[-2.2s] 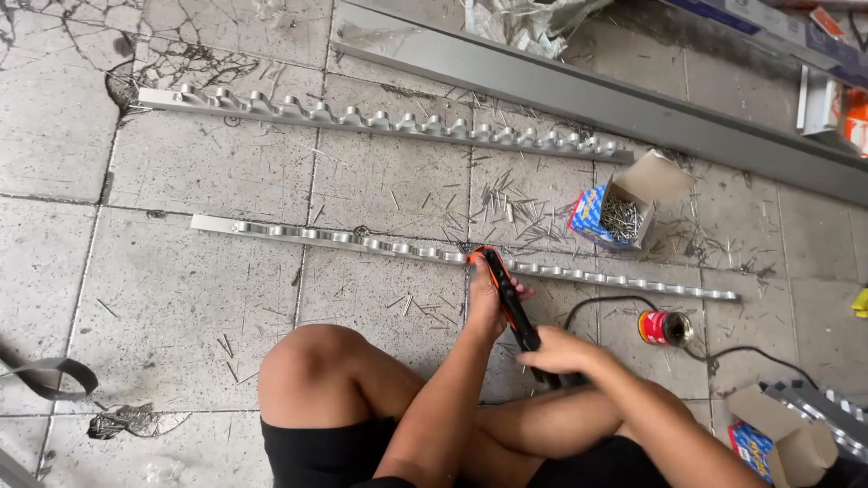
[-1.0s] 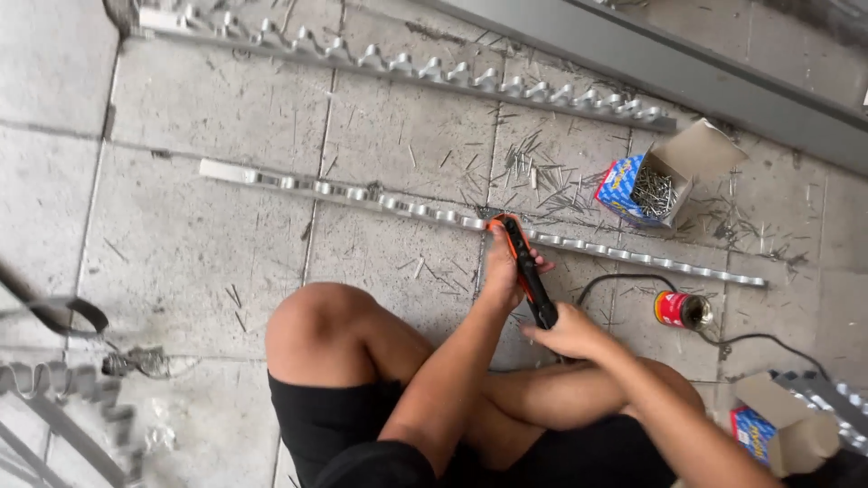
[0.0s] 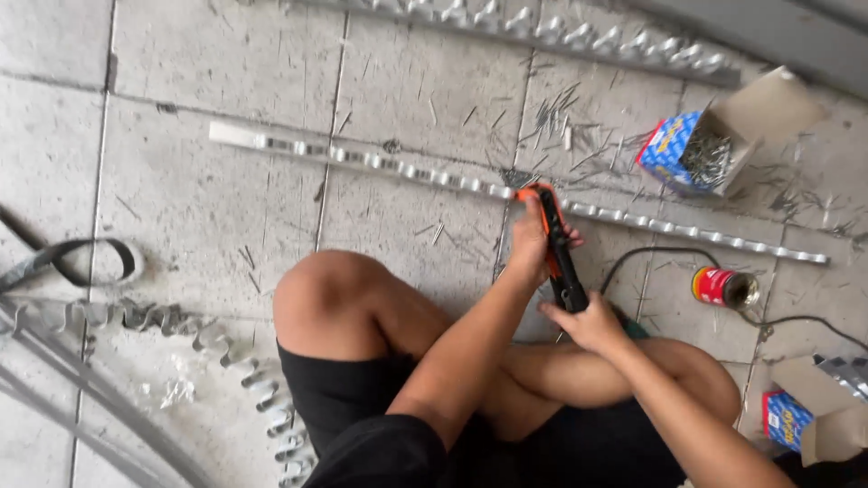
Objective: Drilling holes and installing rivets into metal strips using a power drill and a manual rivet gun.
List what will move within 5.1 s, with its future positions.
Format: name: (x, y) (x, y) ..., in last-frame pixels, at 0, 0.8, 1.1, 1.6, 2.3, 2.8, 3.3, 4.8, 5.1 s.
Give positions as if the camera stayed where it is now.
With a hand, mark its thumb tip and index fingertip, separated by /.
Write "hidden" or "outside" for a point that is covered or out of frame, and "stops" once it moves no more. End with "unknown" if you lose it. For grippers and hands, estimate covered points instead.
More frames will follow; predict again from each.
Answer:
orange and black rivet gun: (557, 249) (559, 255) (558, 250) (562, 255) (621, 254) (685, 355) (656, 333) stops
teal power drill: (635, 329) (635, 329) (635, 329) (635, 329) (635, 329) (635, 329) (635, 329) (655, 245) (655, 244)
metal strip with wavy band: (513, 194) (513, 194) (513, 194) (513, 194) (513, 194) (575, 224) (594, 239) (553, 228) (549, 229)
left hand: (527, 191)/(557, 219) (525, 200)/(559, 226) (523, 196)/(557, 220) (523, 202)/(559, 227) (619, 257)/(618, 241) (500, 219)/(507, 196) (505, 236)/(507, 212) (524, 228)/(522, 209) (524, 228)/(523, 210)
right hand: (535, 307)/(559, 322) (552, 306)/(572, 321) (556, 308)/(576, 320) (552, 307)/(573, 321) (694, 346)/(675, 333) (723, 420)/(718, 411) (660, 404)/(667, 386) (687, 289)/(677, 225) (688, 287)/(677, 225)

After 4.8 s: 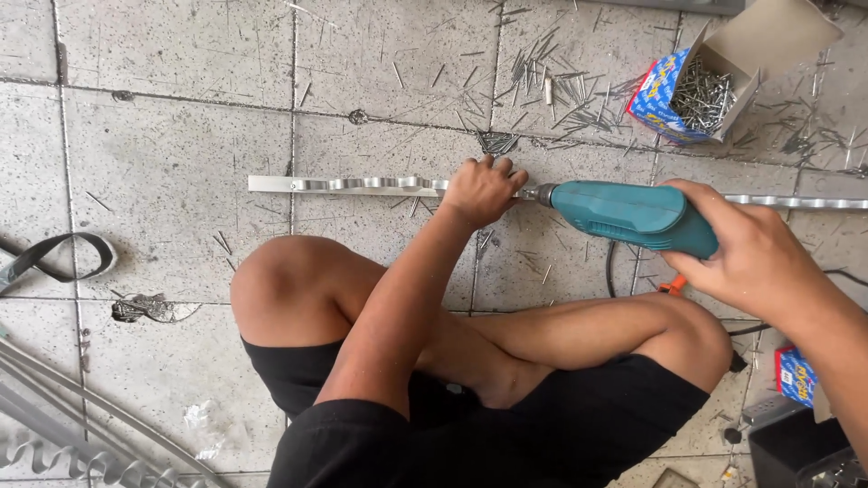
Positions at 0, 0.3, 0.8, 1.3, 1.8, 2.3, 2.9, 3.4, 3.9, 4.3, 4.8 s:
orange and black rivet gun: (677, 285) (677, 285) (677, 285) (677, 285) (677, 285) (677, 285) (677, 285) (677, 285) (677, 299) (737, 262) (570, 190)
teal power drill: (631, 216) (629, 215) (608, 214) (596, 214) (600, 217) (648, 225) (830, 434) (649, 428) (675, 428) stops
metal strip with wavy band: (542, 192) (539, 193) (528, 191) (523, 189) (521, 190) (519, 186) (597, 191) (596, 191) (618, 200) stops
left hand: (514, 194)/(512, 173) (514, 194)/(513, 174) (501, 189)/(504, 167) (497, 190)/(501, 166) (494, 188)/(499, 168) (507, 197)/(498, 161) (509, 196)/(500, 163) (500, 196)/(498, 158) (606, 213)/(605, 171) (629, 270)/(614, 233) (583, 225)/(566, 182)
right hand: (680, 260)/(668, 187) (680, 258)/(667, 188) (651, 255)/(625, 179) (654, 253)/(618, 178) (652, 251)/(616, 178) (654, 238)/(612, 184) (781, 450)/(793, 418) (629, 415)/(631, 416) (679, 340)/(694, 306) (752, 298)/(750, 277) (603, 208)/(598, 202)

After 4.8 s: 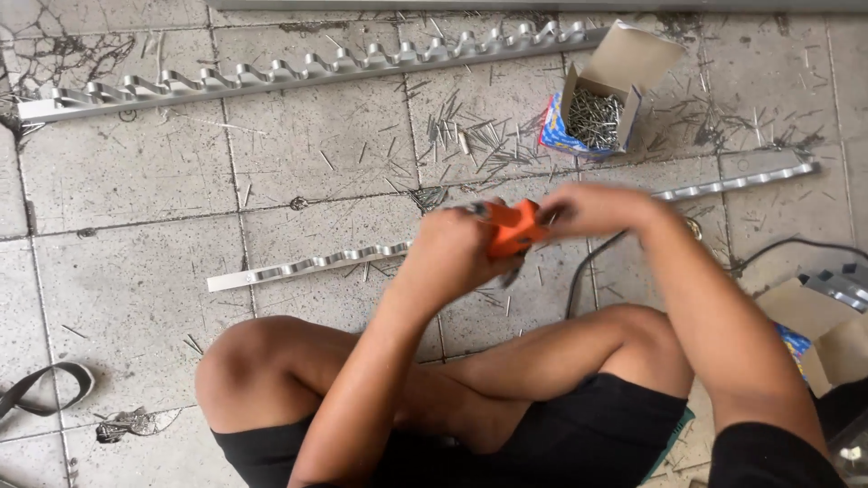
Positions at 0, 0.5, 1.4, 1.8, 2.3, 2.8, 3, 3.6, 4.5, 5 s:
orange and black rivet gun: (510, 230) (498, 250) (505, 267) (500, 259) (518, 205) (545, 228) (536, 232) (539, 235) (495, 190) (490, 171)
small silver rivet: hidden hidden (528, 275) (534, 296) (433, 180) hidden hidden hidden hidden hidden
left hand: (514, 264)/(490, 229) (482, 274)/(485, 234) (470, 300)/(481, 271) (464, 300)/(472, 274) (538, 248)/(490, 244) (505, 267)/(472, 264) (480, 277)/(444, 242) (480, 284)/(447, 241) (511, 328)/(483, 262) (480, 138)/(473, 133)
right hand: (540, 241)/(537, 236) (584, 113)/(580, 107) (542, 251)/(548, 252) (537, 266)/(545, 267) (548, 295)/(535, 239) (559, 246)/(572, 268) (553, 244)/(566, 272) (558, 249)/(573, 275) (520, 217)/(551, 217) (551, 192)/(570, 214)

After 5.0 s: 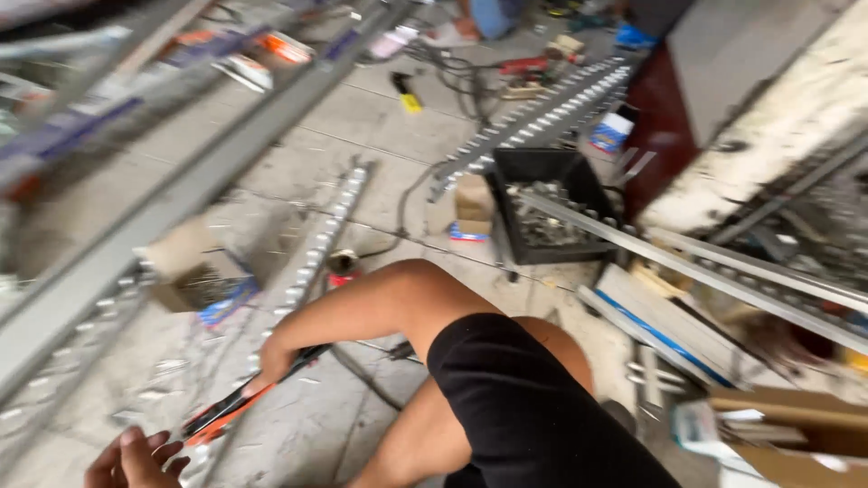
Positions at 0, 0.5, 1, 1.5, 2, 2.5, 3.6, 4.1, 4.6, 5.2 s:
orange and black rivet gun: (233, 409) (247, 420) (266, 439) (294, 454) (318, 451) (319, 441) (325, 438) (324, 439) (325, 434) (318, 437)
right hand: (247, 382)/(287, 366) (263, 414)/(310, 405) (288, 460)/(325, 441) (328, 457)/(344, 441) (346, 459)/(357, 439) (353, 452)/(366, 433) (354, 448)/(372, 426) (359, 446)/(367, 436) (353, 440)/(368, 424) (349, 456)/(360, 441)

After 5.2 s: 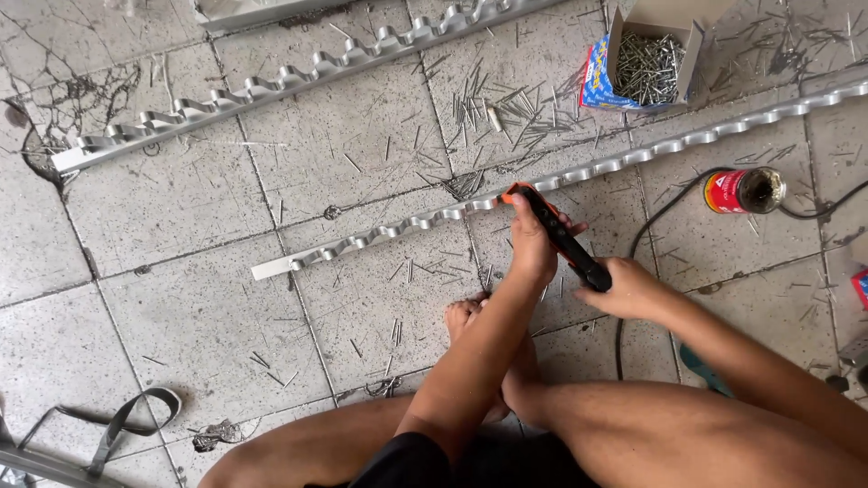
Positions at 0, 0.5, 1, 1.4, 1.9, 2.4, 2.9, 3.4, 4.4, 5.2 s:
orange and black rivet gun: (557, 236) (559, 235) (593, 292) (568, 322) stops
teal power drill: (701, 369) (701, 369) (701, 369) (701, 369) (714, 352) (719, 257) (569, 218) (544, 223) (506, 225) (521, 219)
metal strip with wavy band: (556, 180) (556, 180) (556, 180) (554, 187) (546, 189) (533, 195) (500, 210) (499, 211) (493, 210) (491, 204)
left hand: (511, 194)/(549, 216) (514, 191)/(551, 211) (545, 272)/(519, 261) (460, 233)/(453, 213) (462, 227)/(452, 212) (448, 229)/(453, 217) (449, 228)/(454, 217) (442, 228)/(455, 218) (451, 229)/(454, 209) (447, 222)/(449, 202)
right hand: (585, 297)/(603, 299) (574, 284)/(597, 293) (608, 346)/(622, 354) (488, 325)/(478, 315) (485, 325)/(476, 307) (487, 327)/(479, 308) (555, 269)/(533, 242) (585, 229)/(541, 185) (574, 240)/(512, 189) (590, 236)/(529, 177)

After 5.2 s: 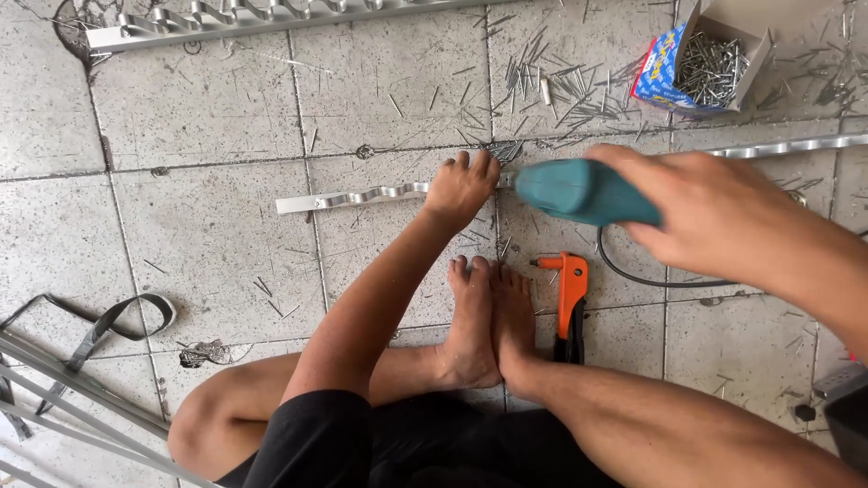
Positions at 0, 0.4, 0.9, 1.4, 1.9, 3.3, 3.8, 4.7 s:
orange and black rivet gun: (570, 304) (570, 304) (570, 304) (570, 304) (574, 266) (557, 191) (551, 183) (567, 200)
teal power drill: (580, 191) (700, 261) (695, 261) (716, 256) stops
metal strip with wavy band: (513, 178) (591, 145) (600, 142) stops
small silver rivet: hidden hidden hidden hidden hidden (656, 155) (635, 164) (599, 166)
left hand: (476, 183)/(484, 162) (515, 163)/(526, 136) (556, 290)/(551, 273) (574, 313)/(560, 284) (587, 271)/(568, 243) (590, 206)/(592, 177) (577, 207)/(554, 177) (615, 212)/(572, 194)
right hand: (647, 223)/(601, 148) (720, 300)/(717, 274) (678, 299)/(706, 321) (586, 279)/(608, 263) (717, 79)/(717, 67) (672, 183)/(662, 144) (656, 181)/(642, 150) (620, 152)/(591, 144)

